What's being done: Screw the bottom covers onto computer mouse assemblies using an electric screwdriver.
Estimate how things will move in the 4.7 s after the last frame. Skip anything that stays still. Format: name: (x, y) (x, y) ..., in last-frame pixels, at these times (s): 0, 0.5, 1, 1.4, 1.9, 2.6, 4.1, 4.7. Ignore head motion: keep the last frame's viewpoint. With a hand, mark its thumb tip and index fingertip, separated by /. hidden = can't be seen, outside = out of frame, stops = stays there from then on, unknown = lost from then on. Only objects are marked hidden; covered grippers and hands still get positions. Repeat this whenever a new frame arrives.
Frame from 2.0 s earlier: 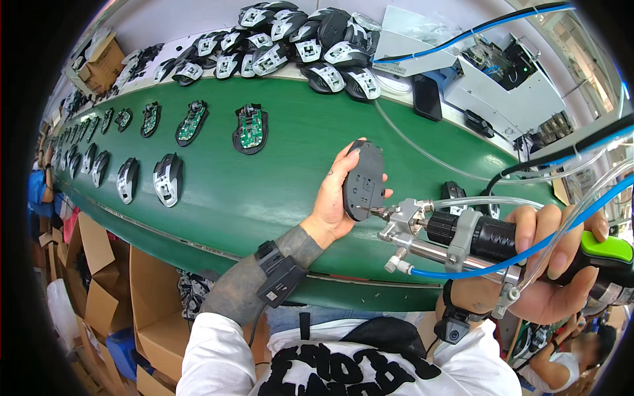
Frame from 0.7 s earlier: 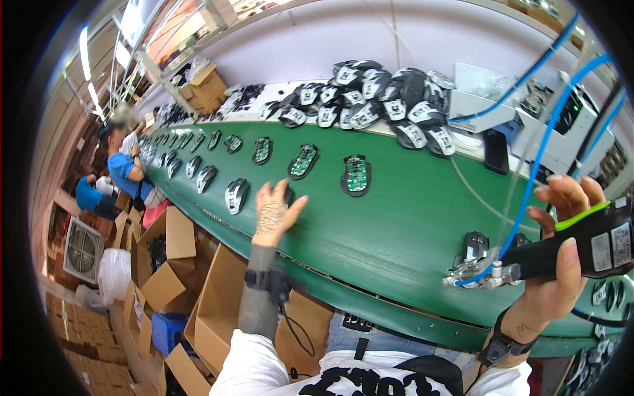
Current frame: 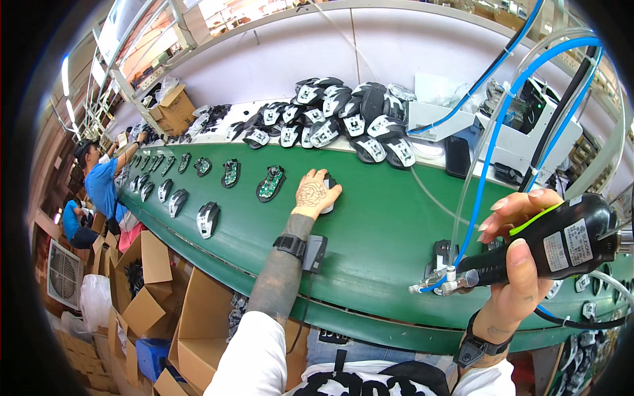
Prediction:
black electric screwdriver with green lever: (527, 252) (518, 240) (512, 240) (517, 243) (533, 206) (525, 230) (518, 221) (493, 253)
black mouse assembly with circuit board: (326, 195) (328, 198) (331, 201) (329, 197) (374, 212) (399, 246) (391, 241) (377, 229)
left hand: (338, 189)/(322, 172) (339, 194)/(331, 176) (344, 202)/(333, 177) (348, 194)/(334, 177) (375, 198)/(379, 189) (395, 231)/(414, 216) (392, 221)/(401, 215) (369, 210)/(386, 195)
right hand: (521, 244)/(535, 184) (510, 228)/(524, 180) (501, 226)/(517, 179) (512, 223)/(528, 175) (517, 189)/(523, 170) (563, 215)/(558, 187) (566, 201)/(556, 181) (555, 244)/(552, 198)

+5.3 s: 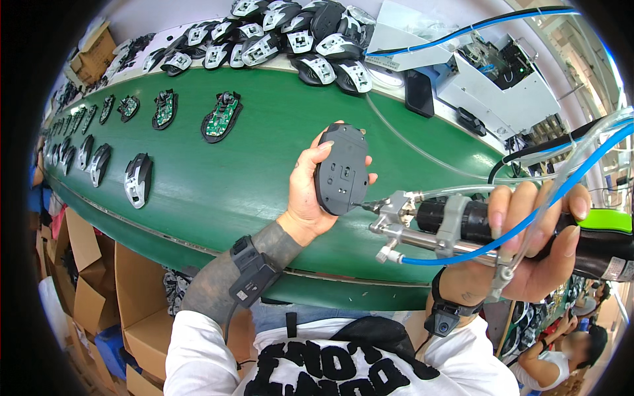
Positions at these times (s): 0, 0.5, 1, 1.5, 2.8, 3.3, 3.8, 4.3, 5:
black electric screwdriver with green lever: (510, 230) (525, 238) (506, 247) (520, 233) (566, 225) (543, 216) (546, 222) (546, 222) (537, 212)
black mouse assembly with circuit board: (342, 169) (345, 173) (346, 179) (401, 214) stops
black mouse assembly with circuit board: (222, 117) (222, 117) (222, 117) (222, 117) (294, 126) (358, 190) (360, 197) (361, 198) (352, 185)
silver and black mouse top shell: (138, 179) (138, 179) (138, 179) (138, 179) (282, 130) hidden hidden hidden hidden
left hand: (326, 144)/(346, 127) (332, 149)/(343, 138) (336, 155)/(352, 141) (363, 181)/(345, 139) (289, 94)/(301, 91) (348, 172)/(363, 151) (356, 179)/(373, 158) (355, 178)/(370, 156) (338, 184)/(359, 146)
right hand: (579, 239)/(582, 198) (601, 267)/(610, 222) (587, 272)/(595, 220) (557, 215)/(549, 163) (579, 204)/(577, 166) (593, 232)/(600, 189) (596, 243)/(605, 201) (594, 241)/(604, 193) (586, 223)/(593, 187)

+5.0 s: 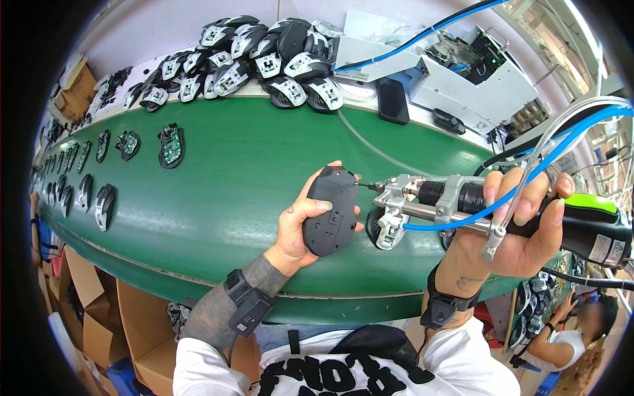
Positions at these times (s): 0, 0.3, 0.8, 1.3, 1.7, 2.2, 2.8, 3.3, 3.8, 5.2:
black electric screwdriver with green lever: (510, 208) (505, 213) (475, 250) (471, 253) (483, 266) (462, 263) (499, 262) (514, 221) (518, 230) (528, 209)
black mouse assembly with circuit board: (331, 211) (325, 211) (304, 195) (300, 201) (301, 196) (319, 207) (314, 200) (359, 208) stops
black mouse assembly with circuit board: (170, 146) (170, 146) (170, 146) (170, 146) (170, 146) (170, 146) (170, 146) (170, 146) (190, 138) (333, 213)
silver and black mouse top shell: (105, 207) (105, 207) (105, 207) (105, 207) (105, 207) (105, 207) (105, 207) (116, 202) (185, 133) hidden
left hand: (323, 206)/(339, 166) (322, 197)/(335, 163) (298, 177)/(312, 146) (289, 181)/(304, 149) (295, 174)/(303, 152) (315, 186)/(327, 159) (338, 210)/(335, 179) (126, 209)/(107, 190) (209, 133)/(189, 120) (326, 188)/(346, 165)
right hand: (561, 211)/(565, 174) (568, 219)/(575, 169) (554, 270)/(559, 211) (546, 274)/(552, 219) (573, 291)/(581, 236) (547, 289)/(556, 233) (538, 280)/(538, 211) (539, 208)/(553, 137) (531, 217)/(553, 139) (565, 200)/(563, 158)

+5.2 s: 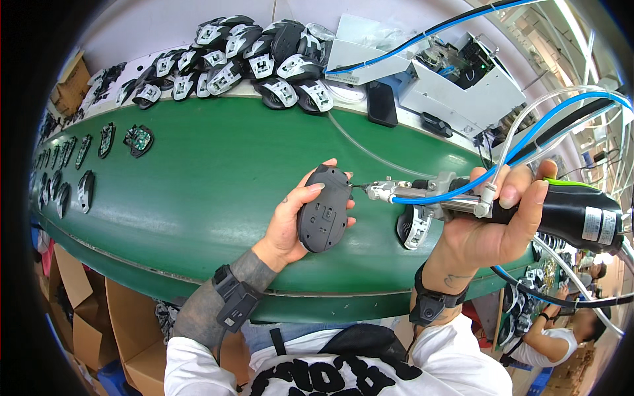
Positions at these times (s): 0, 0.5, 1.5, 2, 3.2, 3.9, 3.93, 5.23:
black electric screwdriver with green lever: (510, 201) (510, 220) (506, 219) (504, 218) (461, 242) (483, 253) (481, 253) (501, 210)
black mouse assembly with circuit board: (324, 209) (329, 219) (332, 220) (317, 207) (288, 187) (296, 194) (298, 195) hidden
left hand: (318, 185)/(336, 164) (323, 194)/(344, 170) (326, 196)/(347, 179) (317, 185)/(323, 164) (281, 167)/(293, 139) (286, 173)/(293, 150) (289, 175)/(296, 151) (281, 170)/(268, 142)
right hand: (546, 190)/(544, 153) (559, 213)/(558, 177) (562, 222)/(565, 178) (555, 219)/(549, 188) (530, 254)/(545, 203) (563, 278)/(577, 215) (558, 279)/(574, 213) (471, 209)/(480, 156)

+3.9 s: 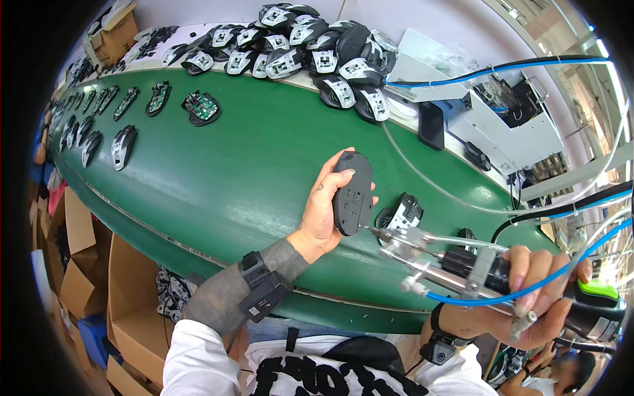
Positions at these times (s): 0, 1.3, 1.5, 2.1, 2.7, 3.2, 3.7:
black electric screwdriver with green lever: (513, 277) (536, 243) (531, 244) (532, 239) (544, 227) (550, 256) (530, 251)
black mouse assembly with circuit board: (201, 108) (201, 108) (201, 108) (201, 108) (243, 127) (400, 211) (390, 228)
silver and black mouse top shell: (123, 147) (123, 147) (123, 147) (210, 106) (243, 122) hidden hidden
left hand: (343, 171)/(350, 150) (333, 165)/(324, 135) (180, 126)/(164, 109) (221, 86)/(199, 89) (256, 131)/(251, 108) (356, 165)/(375, 153) (382, 214)/(392, 185)
right hand: (571, 308)/(590, 257) (516, 238)/(528, 194) (506, 236)/(524, 191) (497, 233)/(515, 198) (508, 223)/(526, 184) (575, 253)/(587, 227) (575, 271)/(595, 238)

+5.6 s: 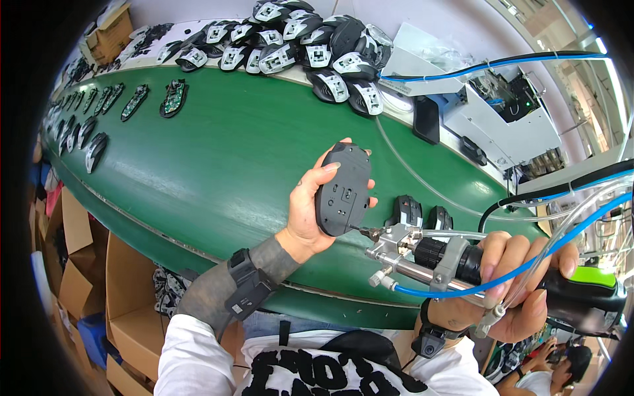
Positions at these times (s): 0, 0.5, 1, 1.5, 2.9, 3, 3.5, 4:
black electric screwdriver with green lever: (495, 272) (501, 279) (505, 278) (513, 252) (513, 250) (514, 253) (537, 250) (537, 250)
black mouse assembly with circuit board: (343, 189) (346, 190) (359, 181) (355, 205) stops
silver and black mouse top shell: hidden hidden hidden hidden (170, 278) (157, 281) (156, 164) (182, 179)
left hand: (333, 168)/(351, 142) (341, 170)/(353, 150) (368, 189)/(368, 154) (322, 198)/(313, 152) (170, 285)/(161, 278) (152, 284)/(147, 282) (144, 173)/(144, 152) (162, 190)/(171, 150)
right hand: (544, 298)/(575, 249) (556, 315)/(585, 263) (519, 309)/(575, 248) (558, 268)/(560, 191) (544, 257)/(559, 202) (541, 264)/(557, 212) (494, 327)/(530, 286) (417, 331)/(426, 309)

